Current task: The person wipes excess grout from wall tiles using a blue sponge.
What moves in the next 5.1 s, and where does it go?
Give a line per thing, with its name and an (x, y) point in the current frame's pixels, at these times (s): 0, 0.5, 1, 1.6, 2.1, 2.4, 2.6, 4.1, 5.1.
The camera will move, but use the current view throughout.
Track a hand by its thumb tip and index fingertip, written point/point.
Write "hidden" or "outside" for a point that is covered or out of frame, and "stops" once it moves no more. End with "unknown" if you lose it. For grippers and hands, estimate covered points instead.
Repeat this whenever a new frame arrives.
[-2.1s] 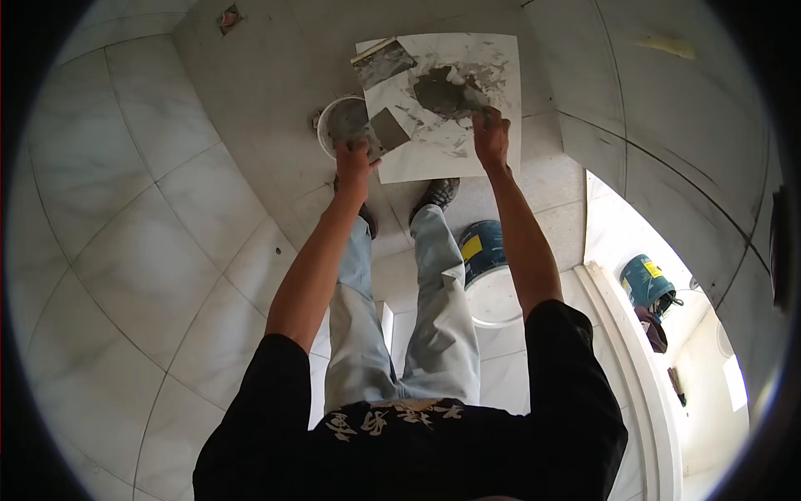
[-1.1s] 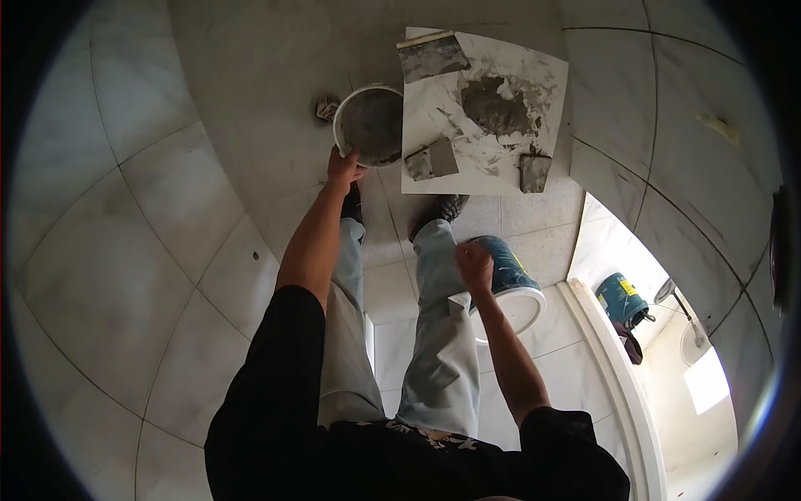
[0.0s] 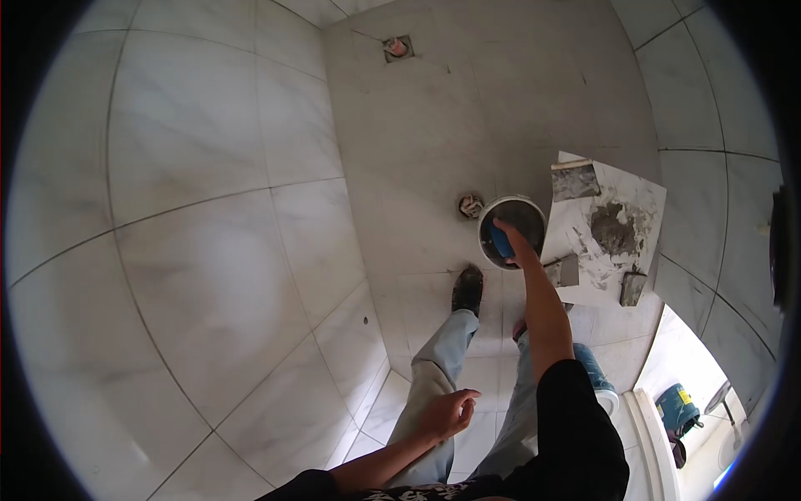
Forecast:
blue sponge: (502, 240) (499, 244) (495, 248) (481, 223) (477, 56) (596, 24) (627, 43) hidden hidden
small white bucket: (513, 232) (513, 232) (513, 232) (490, 212) (506, 32) (601, 28) (635, 63) hidden hidden
left hand: (472, 404)/(477, 394) (466, 398)/(469, 389) (477, 272)/(455, 250) (453, 217)/(458, 207) (465, 45)/(464, 43) (568, 21)/(565, 20) (606, 47)/(604, 49) unknown
right hand: (501, 226)/(501, 229) (494, 229)/(497, 219) (482, 241)/(512, 226) (481, 199)/(490, 210) (482, 51)/(490, 59) (614, 31)/(589, 26) (642, 58)/(623, 39) unknown

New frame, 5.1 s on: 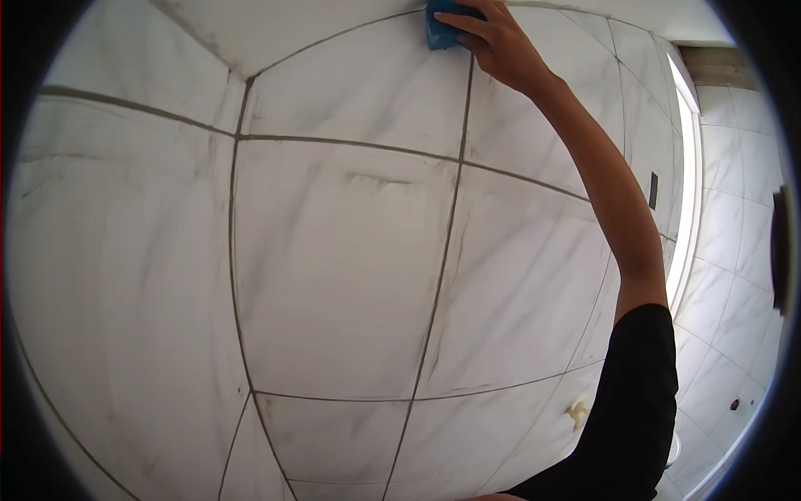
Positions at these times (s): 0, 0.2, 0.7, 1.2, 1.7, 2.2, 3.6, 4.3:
blue sponge: (447, 24) (500, 13) (490, 23) (467, 44) (502, 30) (485, 38) (465, 93) (281, 97)
left hand: (379, 498)/(377, 487) (367, 492)/(364, 482) (364, 487)/(360, 476) (367, 494)/(361, 483) (365, 495)/(358, 482) (359, 492)/(351, 478) outside outside
right hand: (473, 32)/(450, 16) (507, 23)/(489, 6) (495, 23)/(495, 8) (489, 51)/(470, 37) (508, 21)/(501, 6) (504, 35)/(488, 27) (477, 98)/(477, 85) (296, 82)/(286, 68)

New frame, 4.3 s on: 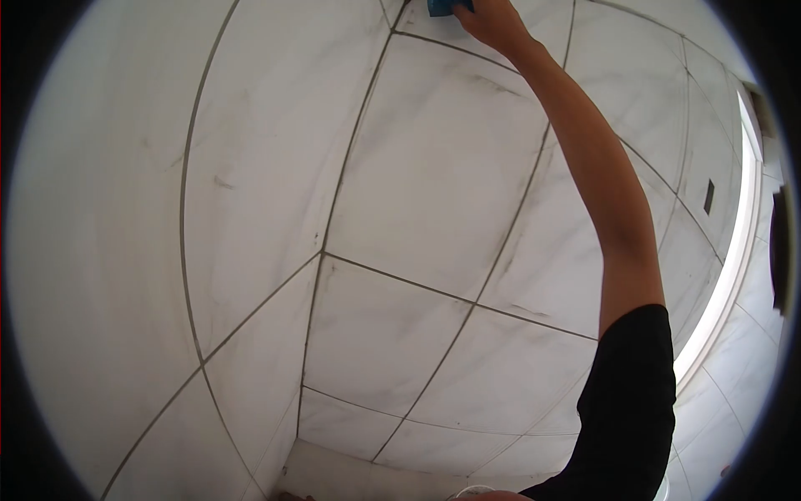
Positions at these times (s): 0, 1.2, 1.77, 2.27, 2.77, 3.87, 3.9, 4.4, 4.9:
blue sponge: (444, 6) (419, 11) (378, 67) (340, 184) hidden (324, 246) (322, 264) (317, 272) (337, 292)
left hand: outside/(314, 492) outside/(311, 494) outside outside outside stops
right hand: (458, 0)/outside outside (402, 67)/(391, 62) (367, 175)/(359, 172) (390, 67)/(386, 59) (336, 262)/(329, 259) (332, 281)/(325, 278) (329, 285)/(324, 286) (371, 104)/(370, 100)

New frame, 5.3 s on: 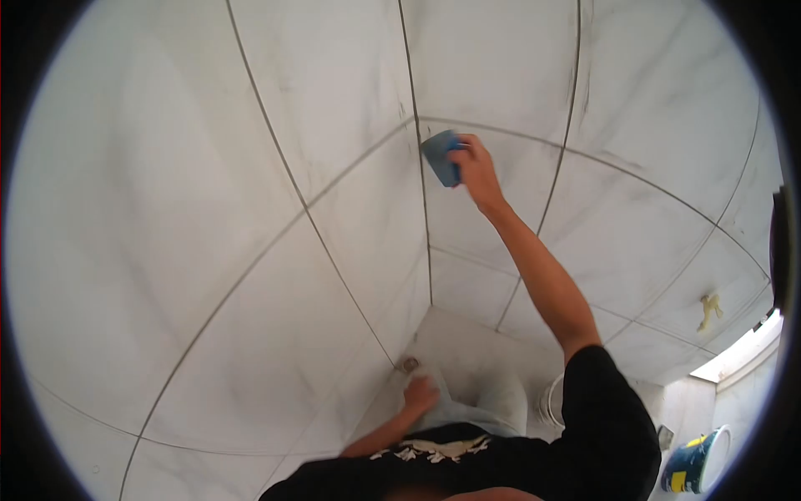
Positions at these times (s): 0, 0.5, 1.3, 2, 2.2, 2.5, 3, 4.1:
blue sponge: (442, 158) outside outside outside outside outside outside outside
right hand: (442, 163)/(444, 150) outside outside unknown

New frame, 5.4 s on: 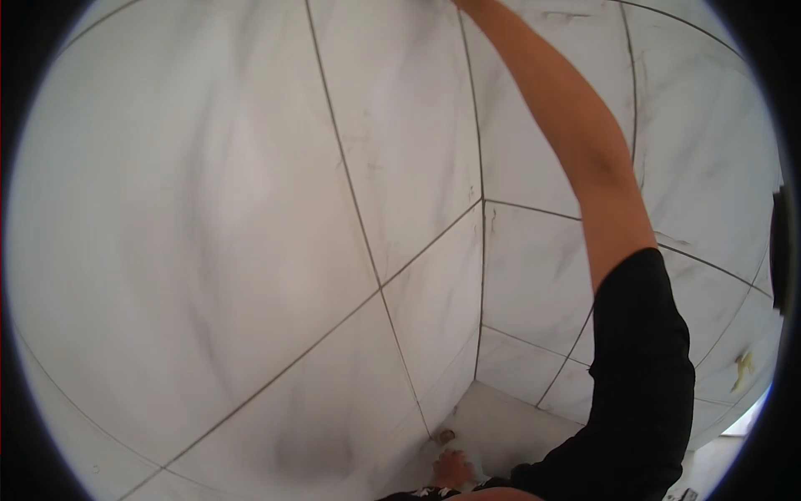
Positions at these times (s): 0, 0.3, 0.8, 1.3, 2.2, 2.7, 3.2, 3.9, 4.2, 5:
blue sponge: (377, 64) (357, 88) (377, 139) hidden hidden (493, 149) (498, 78) outside (552, 3) (610, 3)

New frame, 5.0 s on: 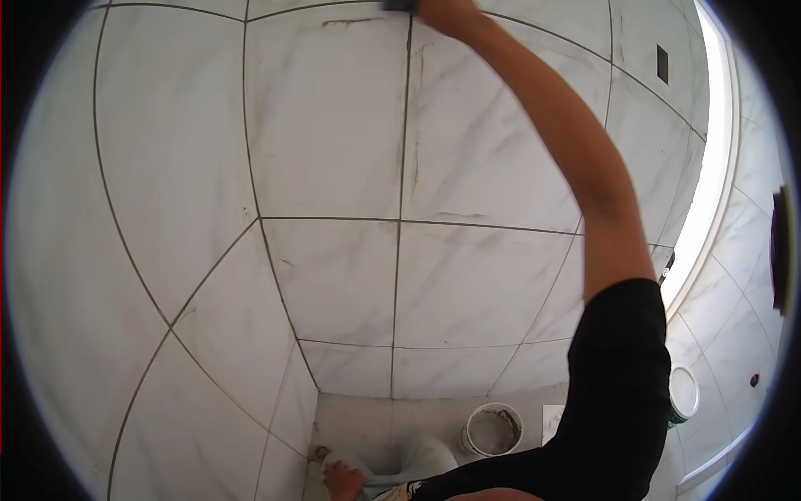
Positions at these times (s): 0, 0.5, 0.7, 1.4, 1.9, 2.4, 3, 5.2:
blue sponge: (399, 5) (631, 63) (625, 69) outside (552, 23) (548, 39) (553, 27) (628, 422)
left hand: (356, 471)/(346, 468) (351, 460)/(342, 453) (349, 461)/(341, 453) (353, 476)/(345, 469) (365, 480)/(360, 474) (356, 477)/(351, 472) (367, 473)/(361, 472) (362, 466)/(348, 455)
right hand: (421, 2)/outside (637, 55)/(645, 53) (629, 63)/(645, 64) (392, 10)/outside (562, 23)/(548, 2) (567, 53)/(551, 35) (553, 44)/(555, 30) (638, 406)/(631, 407)

